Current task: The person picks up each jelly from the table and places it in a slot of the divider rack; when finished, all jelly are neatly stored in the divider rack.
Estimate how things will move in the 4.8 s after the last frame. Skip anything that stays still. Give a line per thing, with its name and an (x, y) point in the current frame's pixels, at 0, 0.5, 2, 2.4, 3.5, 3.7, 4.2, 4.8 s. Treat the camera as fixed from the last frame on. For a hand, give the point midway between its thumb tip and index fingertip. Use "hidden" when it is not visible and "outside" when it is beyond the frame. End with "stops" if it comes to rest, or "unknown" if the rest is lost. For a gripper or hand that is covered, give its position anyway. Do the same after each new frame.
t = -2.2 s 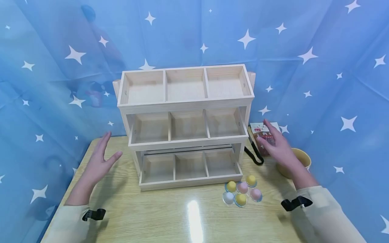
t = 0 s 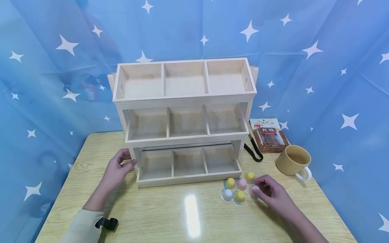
pink jelly cup: (254, 192) (256, 191) (223, 163) (206, 163) (160, 169) (156, 167) (149, 169) (150, 173)
right hand: (259, 187) (258, 191) (226, 164) (209, 164) (164, 169) (159, 168) (151, 169) (150, 170)

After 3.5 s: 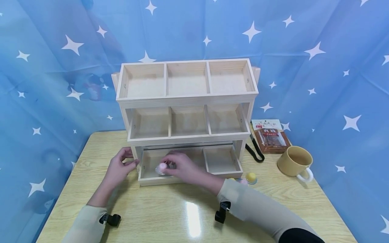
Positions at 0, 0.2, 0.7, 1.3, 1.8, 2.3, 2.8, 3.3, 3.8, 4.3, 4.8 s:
pink jelly cup: (162, 168) (157, 166) (150, 168) (152, 172) stops
yellow jelly cup: (240, 196) (240, 196) (240, 196) (240, 196) (240, 196) (240, 196) (240, 196) (240, 196) (240, 196) (241, 197) (241, 188)
right hand: (166, 168) (160, 167) (153, 168) (151, 169) (174, 171) (210, 177) (235, 185) (247, 196) (244, 198) (245, 198) (243, 188)

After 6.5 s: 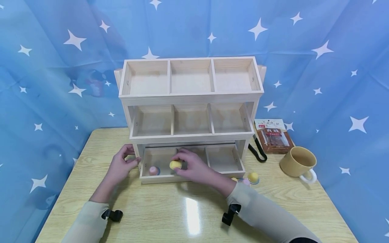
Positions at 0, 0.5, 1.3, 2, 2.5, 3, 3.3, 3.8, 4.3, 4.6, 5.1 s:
yellow jelly cup: (176, 165) (166, 166) stops
yellow jelly cup: (253, 178) (253, 178) (253, 178) (253, 178) (253, 178) (253, 178) (253, 178) (253, 177) (256, 176) (255, 172) (234, 168)
right hand: (177, 168) (169, 168) (174, 166) (224, 171) (254, 174) (263, 175) (262, 177) (258, 178) (260, 176) (259, 173) (236, 170)

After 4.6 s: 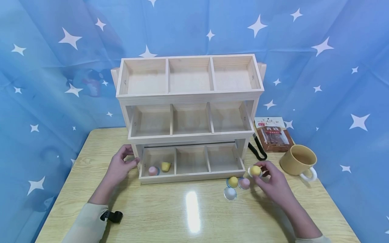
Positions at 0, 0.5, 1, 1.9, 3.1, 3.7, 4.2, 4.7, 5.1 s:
yellow jelly cup: (255, 171) (234, 167) (206, 163) (184, 165) (183, 169) stops
right hand: (259, 172) (236, 170) (208, 166) (187, 167) (217, 168) (242, 178) (249, 182) (248, 183) (252, 182)

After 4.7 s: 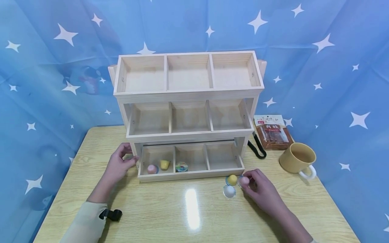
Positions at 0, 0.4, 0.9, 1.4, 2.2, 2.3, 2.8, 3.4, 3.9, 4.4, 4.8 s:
pink jelly cup: (244, 181) (247, 179) (237, 174) (217, 168) (196, 165) (196, 165) stops
right hand: (247, 181) (251, 181) (241, 174) (222, 170) (202, 166) (201, 166) (199, 165) (221, 174) (234, 188) (233, 193) (232, 194)

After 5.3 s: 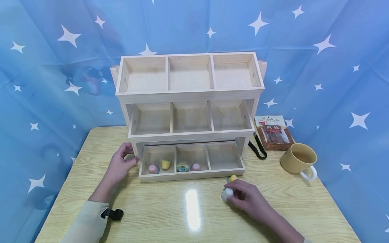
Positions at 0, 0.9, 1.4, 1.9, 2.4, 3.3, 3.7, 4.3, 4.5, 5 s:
white jelly cup: (227, 194) (221, 168) (216, 161) (217, 163) stops
yellow jelly cup: (233, 179) (233, 179) (233, 179) (233, 179) (233, 179) (233, 179) (233, 179) (233, 188) (233, 188) (233, 182)
right hand: (230, 194) (224, 170) (219, 162) (220, 162) (221, 162) (236, 175) (239, 180) (236, 189) (235, 190) (235, 185)

